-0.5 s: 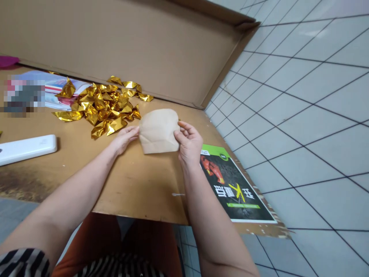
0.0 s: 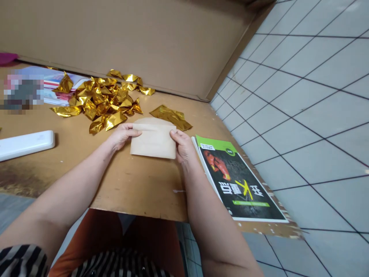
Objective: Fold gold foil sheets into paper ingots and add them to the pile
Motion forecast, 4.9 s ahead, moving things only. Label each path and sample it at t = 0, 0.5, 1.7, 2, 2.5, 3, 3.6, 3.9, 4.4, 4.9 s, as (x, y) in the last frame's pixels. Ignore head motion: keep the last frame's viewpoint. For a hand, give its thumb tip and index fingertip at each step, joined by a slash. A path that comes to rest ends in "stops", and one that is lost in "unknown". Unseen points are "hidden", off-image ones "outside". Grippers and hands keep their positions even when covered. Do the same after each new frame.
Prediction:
gold foil sheet: (153, 138) (149, 140) (157, 136) (155, 134) (143, 140) (144, 142) (143, 142) (144, 143) stops
left hand: (144, 134)/(142, 128) (136, 131)/(135, 124) (147, 131)/(139, 125) (147, 141)/(144, 128) (131, 138)/(133, 126) (155, 156)/(155, 143) (154, 159)/(157, 144) (148, 157)/(145, 139) (147, 153)/(140, 137) (146, 150)/(142, 134)
right hand: (168, 131)/(167, 132) (165, 136)/(164, 134) (161, 132)/(164, 135) (162, 131)/(165, 134) (157, 139)/(161, 145) (157, 143)/(157, 146) (137, 145)/(140, 136) (136, 146)/(143, 138) (145, 148)/(150, 139) (146, 150)/(152, 139)

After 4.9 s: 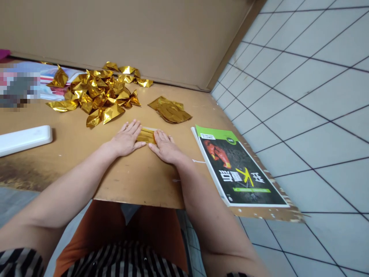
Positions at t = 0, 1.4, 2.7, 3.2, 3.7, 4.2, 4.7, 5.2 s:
left hand: (146, 142)/(141, 127) (130, 134)/(132, 134) (144, 151)/(135, 131) (142, 153)/(134, 130) (146, 151)/(137, 129) (143, 145)/(137, 129) (133, 135)/(134, 129) (134, 135)/(134, 129)
right hand: (146, 142)/(151, 132) (152, 138)/(152, 129) (138, 139)/(143, 129) (132, 142)/(134, 132) (142, 140)/(146, 129) (142, 139)/(146, 129) (145, 138)/(149, 129) (134, 141)/(138, 130)

